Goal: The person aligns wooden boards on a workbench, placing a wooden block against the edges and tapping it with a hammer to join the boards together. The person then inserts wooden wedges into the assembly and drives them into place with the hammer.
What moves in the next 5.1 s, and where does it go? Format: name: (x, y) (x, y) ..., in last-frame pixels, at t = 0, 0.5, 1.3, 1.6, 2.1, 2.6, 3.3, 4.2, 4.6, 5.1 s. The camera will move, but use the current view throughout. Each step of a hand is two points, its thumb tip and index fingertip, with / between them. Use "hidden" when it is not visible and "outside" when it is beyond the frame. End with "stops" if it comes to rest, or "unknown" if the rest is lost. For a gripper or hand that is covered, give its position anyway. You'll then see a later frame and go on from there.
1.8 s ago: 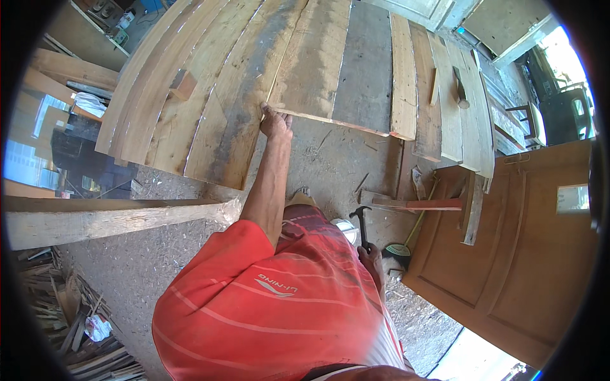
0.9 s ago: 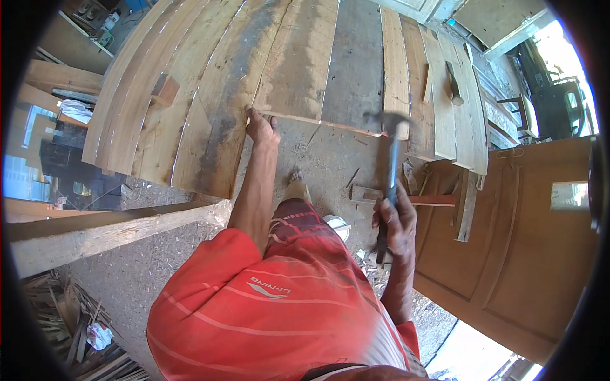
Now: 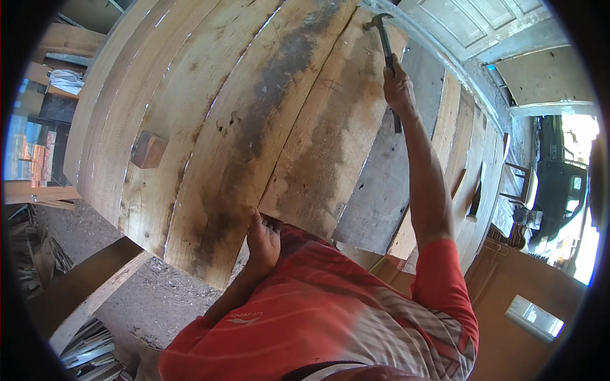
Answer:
black claw hammer: (390, 67) (391, 59) (392, 55) (391, 62) (386, 80) (383, 104) (425, 102) (413, 118) (415, 162) (380, 279)
left hand: (249, 212)/(263, 200) (247, 211)/(261, 198) (252, 206)/(263, 194) (255, 205)/(264, 190) (266, 211)/(261, 198) (257, 200)/(261, 191) (314, 223)/(314, 214) (315, 221)/(311, 210) (308, 216)/(309, 206) (299, 200)/(303, 192)
right hand: (387, 69)/(392, 56) (387, 64)/(392, 47) (386, 62)/(389, 44) (389, 60)/(393, 45) (382, 86)/(386, 65) (384, 120)/(384, 94) (420, 104)/(426, 85) (411, 121)/(419, 102) (409, 171)/(423, 151) (375, 291)/(380, 286)

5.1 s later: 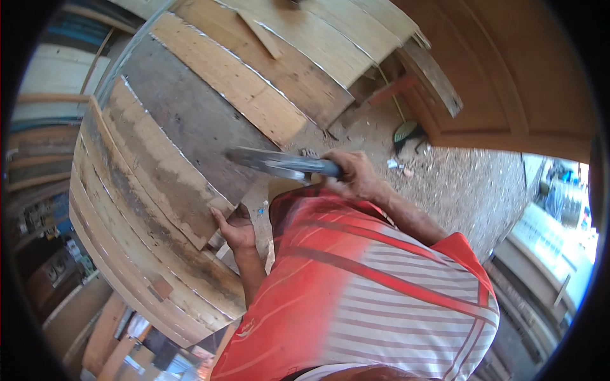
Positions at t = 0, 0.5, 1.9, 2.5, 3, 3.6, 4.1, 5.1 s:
black claw hammer: (310, 166) (401, 214) (375, 185) (371, 185) (358, 216) (374, 190) (399, 156) (400, 99)
rough wood offcut with peeling white paint: hidden hidden hidden hidden hidden (424, 38) (406, 27) (439, 75)
left hand: (211, 211)/(219, 197) (201, 202)/(207, 190) (325, 223)/(316, 217) (323, 228)/(315, 223) (338, 224)/(335, 219) (385, 184)/(382, 181) (410, 154)/(403, 151) (427, 99)/(409, 86)
right hand: (325, 177)/(322, 167) (396, 223)/(398, 225) (371, 177)/(369, 183) (367, 181)/(367, 182) (357, 218)/(356, 208) (431, 51)/(435, 38) (417, 45)/(414, 39) (422, 143)/(416, 118)

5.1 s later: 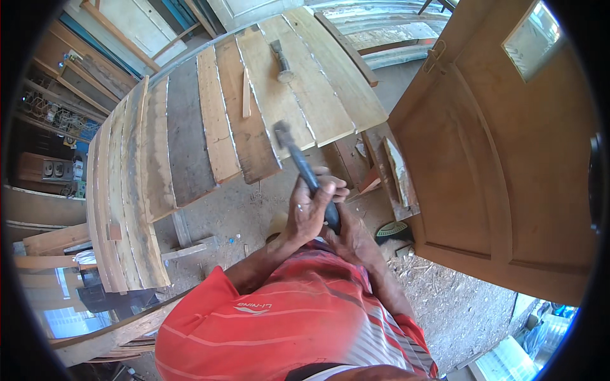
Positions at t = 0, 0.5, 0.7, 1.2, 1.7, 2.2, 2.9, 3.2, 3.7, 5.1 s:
black claw hammer: (310, 178) (446, 220) (439, 245) (430, 257) (422, 261) (447, 223) (331, 135) (222, 132) (176, 122) (174, 116)
white-faced pointed wooden wedge: (308, 10) (308, 10) (308, 10) (309, 13) (312, 14) outside (205, 128) (204, 134) stops
left hand: (326, 184)/(324, 169) (306, 19)/(297, 14) (306, 14)/(294, 5) (315, 15)/(301, 14) (314, 8)/(301, 2) outside (204, 119)/(187, 116) (169, 163)/(149, 166) (166, 168)/(149, 173) (175, 162)/(162, 155)
right hand: (326, 228)/(335, 204) (426, 225)/(432, 223) (422, 244)/(427, 244) (414, 260)/(412, 265) (406, 263)/(404, 269) (433, 218)/(442, 220) (327, 148)/(333, 138) (220, 137)/(222, 122) (172, 124)/(170, 114) (170, 118)/(167, 109)

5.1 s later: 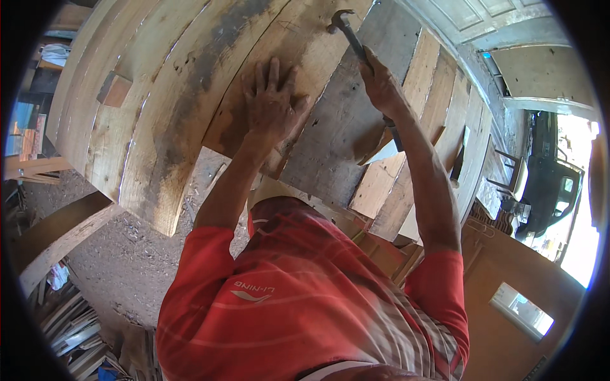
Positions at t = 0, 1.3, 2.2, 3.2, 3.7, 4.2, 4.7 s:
black claw hammer: (369, 67) (370, 54) (370, 61) (397, 99) (435, 127) (425, 133) (427, 140)
left hand: (304, 99)/(295, 70) (281, 167)/(267, 158) (283, 165)/(271, 155) (287, 169)/(289, 161) (352, 202)/(348, 197) (349, 197)/(346, 193) (348, 197)/(345, 189)
right hand: (366, 63)/(368, 45) (365, 48)/(368, 33) (366, 60)/(371, 44) (396, 98)/(400, 86) (432, 124)/(437, 110) (425, 131)/(430, 115) (424, 145)/(429, 129)

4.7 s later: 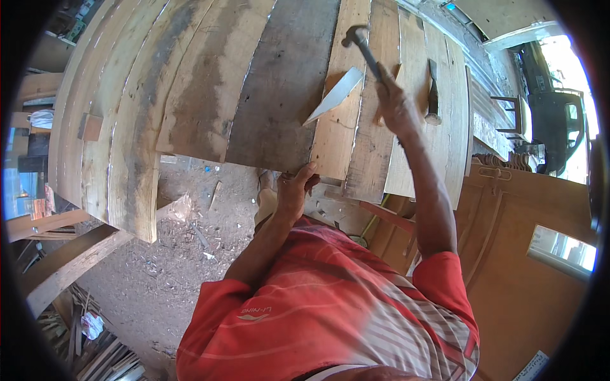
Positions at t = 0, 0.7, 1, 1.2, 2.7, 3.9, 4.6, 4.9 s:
black claw hammer: (382, 81) (373, 51) (378, 52) (387, 56) (295, 238) (276, 237) (280, 238) (286, 239)
left hand: (315, 167)/(312, 161) (313, 165)/(311, 161) (313, 166)/(313, 164) (313, 166)/(313, 164) (225, 224)/(217, 210) (217, 223)/(217, 215) (222, 221)/(220, 215) (225, 221)/(222, 215)
right hand: (379, 86)/(381, 70) (369, 45)/(373, 32) (370, 45)/(374, 33) (374, 46)/(377, 32) (297, 230)/(293, 233) (277, 232)/(276, 232) (281, 233)/(285, 233) (287, 234)/(290, 235)

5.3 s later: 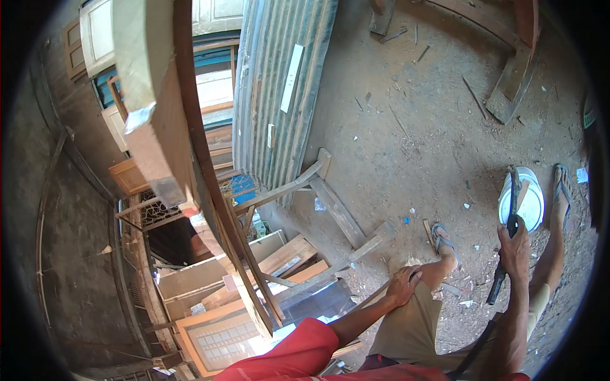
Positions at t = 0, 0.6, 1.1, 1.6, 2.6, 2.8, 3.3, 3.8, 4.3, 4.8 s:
black claw hammer: (511, 234) (508, 321) (80, 213) (145, 70) (154, 76) (139, 48) (151, 33) (144, 36) (138, 42) (138, 26)
left hand: (421, 274)/(418, 266) (433, 340)/(442, 318) (144, 155)/(147, 146) (193, 82)/(193, 77) (196, 85)/(191, 78) (197, 72)/(198, 66) (182, 32)/(190, 28) (186, 30)/(193, 26) (163, 57)/(175, 51) (209, 260)/(230, 251)
right hand: (504, 227)/(516, 218) (498, 317)/(512, 290) (111, 330)/(90, 204) (139, 78)/(146, 56) (146, 82)/(156, 61) (132, 58)/(144, 35) (143, 40)/(152, 16) (140, 44)/(144, 23) (131, 60)/(146, 26) (136, 80)/(155, 34)

